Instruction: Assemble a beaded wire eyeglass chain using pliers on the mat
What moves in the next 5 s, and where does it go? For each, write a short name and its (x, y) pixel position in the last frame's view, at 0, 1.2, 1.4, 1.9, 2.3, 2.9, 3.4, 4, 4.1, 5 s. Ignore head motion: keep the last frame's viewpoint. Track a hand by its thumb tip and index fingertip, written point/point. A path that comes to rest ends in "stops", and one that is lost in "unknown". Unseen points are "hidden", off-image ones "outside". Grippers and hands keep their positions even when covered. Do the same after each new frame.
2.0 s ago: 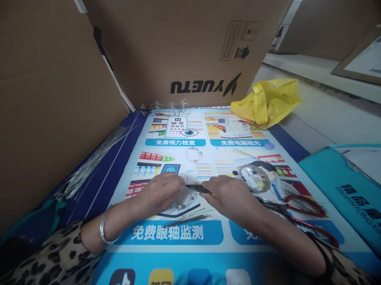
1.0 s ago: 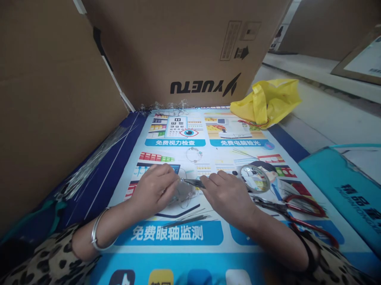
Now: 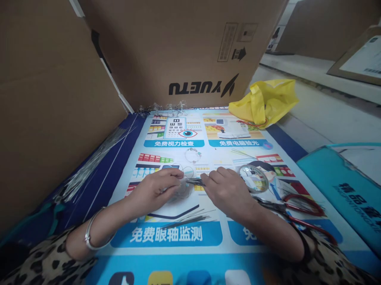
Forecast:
looped silver wire piece: (186, 182) (186, 181) (186, 181) (186, 180) (186, 180) (186, 181) (185, 181) (182, 181) (182, 179) (176, 182)
left hand: (176, 187)/(184, 187) (178, 188)/(186, 188) (180, 188)/(186, 189) (180, 186)/(183, 191) (180, 186)/(182, 193) (179, 187)/(183, 191) (180, 188)/(184, 192) (175, 176)/(180, 184) (173, 172)/(176, 179) (170, 168)/(173, 171)

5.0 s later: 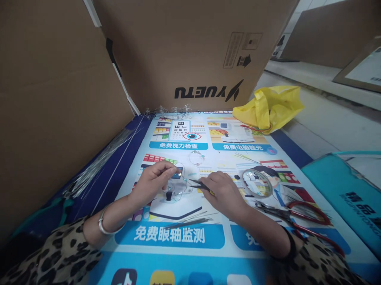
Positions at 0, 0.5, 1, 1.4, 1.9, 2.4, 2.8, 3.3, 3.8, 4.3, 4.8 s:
looped silver wire piece: (180, 183) (177, 187) (178, 186) (178, 181) (178, 176) (185, 180) stops
left hand: (175, 169)/(178, 172) (171, 168)/(174, 173) (173, 168)/(175, 173) (174, 168)/(174, 171) (170, 166)/(172, 162) (190, 226)/(194, 214) (188, 219)/(191, 213) (181, 219)/(181, 220) (183, 223)/(181, 224) (182, 206)/(181, 211) (182, 200)/(181, 204)
right hand: (204, 188)/(201, 184) (205, 188)/(200, 183) (205, 188)/(200, 184) (204, 188)/(199, 181) (201, 195)/(199, 189) (200, 195)/(198, 186) (199, 193)/(197, 185) (199, 195)/(197, 187) (200, 194)/(198, 186) (199, 206)/(199, 211) (197, 198)/(195, 203)

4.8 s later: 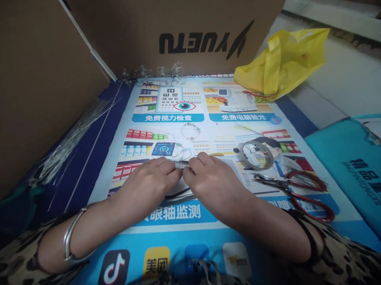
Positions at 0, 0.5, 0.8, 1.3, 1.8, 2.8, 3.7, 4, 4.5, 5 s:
yellow-handled needle-nose pliers: (196, 160) (196, 160) (196, 160) hidden hidden (201, 165) (205, 160) (206, 159) (210, 162) (206, 158)
short thin silver wire: hidden hidden hidden (180, 170) (179, 166) (164, 151) (166, 149) stops
left hand: (174, 179)/(174, 183) (172, 179)/(173, 181) (170, 177)/(175, 181) (173, 168)/(178, 170) (179, 164)/(179, 164) (161, 146)/(159, 148) (161, 143)/(156, 147) stops
right hand: (191, 176)/(190, 181) (191, 174)/(190, 180) (194, 173)/(189, 180) (187, 175)/(183, 175) (180, 170)/(182, 168) (201, 173)/(196, 158) (206, 161)/(207, 158) (211, 160)/(210, 158) (210, 164)/(205, 156) (198, 159)/(198, 154)

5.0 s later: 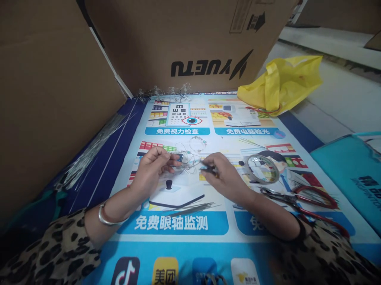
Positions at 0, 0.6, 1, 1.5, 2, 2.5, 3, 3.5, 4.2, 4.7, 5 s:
yellow-handled needle-nose pliers: (212, 169) (224, 154) (205, 173) (199, 179) stops
short thin silver wire: (177, 160) (178, 159) (178, 164) (181, 169) stops
left hand: (171, 154)/(168, 158) (173, 157)/(170, 162) (175, 159)/(173, 165) (178, 162)/(175, 168) (179, 163)/(176, 169) stops
right hand: (205, 170)/(205, 165) (216, 157)/(214, 156) (202, 175)/(204, 168) (208, 173)/(202, 170) (208, 173)/(203, 171) (208, 173)/(203, 170) (207, 172)/(205, 170) (208, 171)/(208, 171) (208, 172)/(205, 169) stops

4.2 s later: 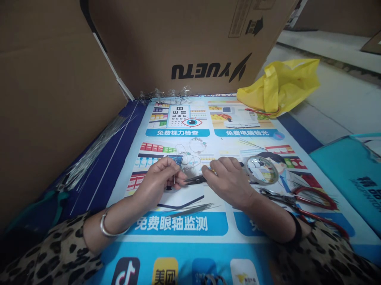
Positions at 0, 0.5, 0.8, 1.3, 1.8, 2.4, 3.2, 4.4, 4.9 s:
left hand: (180, 165)/(177, 171) (181, 166)/(179, 172) (181, 166)/(178, 172) (182, 168)/(180, 174) (182, 168)/(180, 174) (182, 167)/(179, 173) (184, 168)/(180, 172) (185, 169)/(191, 170) (181, 165)/(188, 160)
right hand: (208, 173)/(205, 170) (208, 173)/(205, 170) (208, 173)/(205, 171) (208, 173)/(205, 170) (207, 173)/(204, 171) (208, 172)/(209, 173) (209, 172)/(211, 177) (209, 171)/(212, 174) (206, 175)/(205, 173)

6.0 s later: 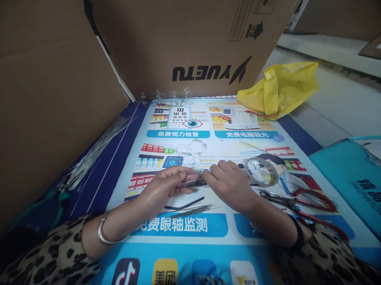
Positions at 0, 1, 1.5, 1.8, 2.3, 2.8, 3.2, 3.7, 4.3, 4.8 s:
yellow-handled needle-nose pliers: (201, 181) (206, 173) (207, 173) (207, 175) (206, 175) (205, 179) (205, 178) (206, 175) (200, 182) (197, 182)
short thin silver wire: (185, 179) (185, 170) (188, 170) (191, 175) (190, 173) (191, 179) (189, 177) (187, 173) (182, 178) (182, 179)
left hand: (187, 173)/(194, 172) (182, 168)/(191, 164) (186, 170)/(191, 172) (191, 178)/(191, 178) (190, 177)/(194, 164) (193, 182)/(201, 177) (188, 175)/(197, 174) (185, 170)/(189, 170) (183, 167)/(185, 167) (183, 169)/(189, 168)

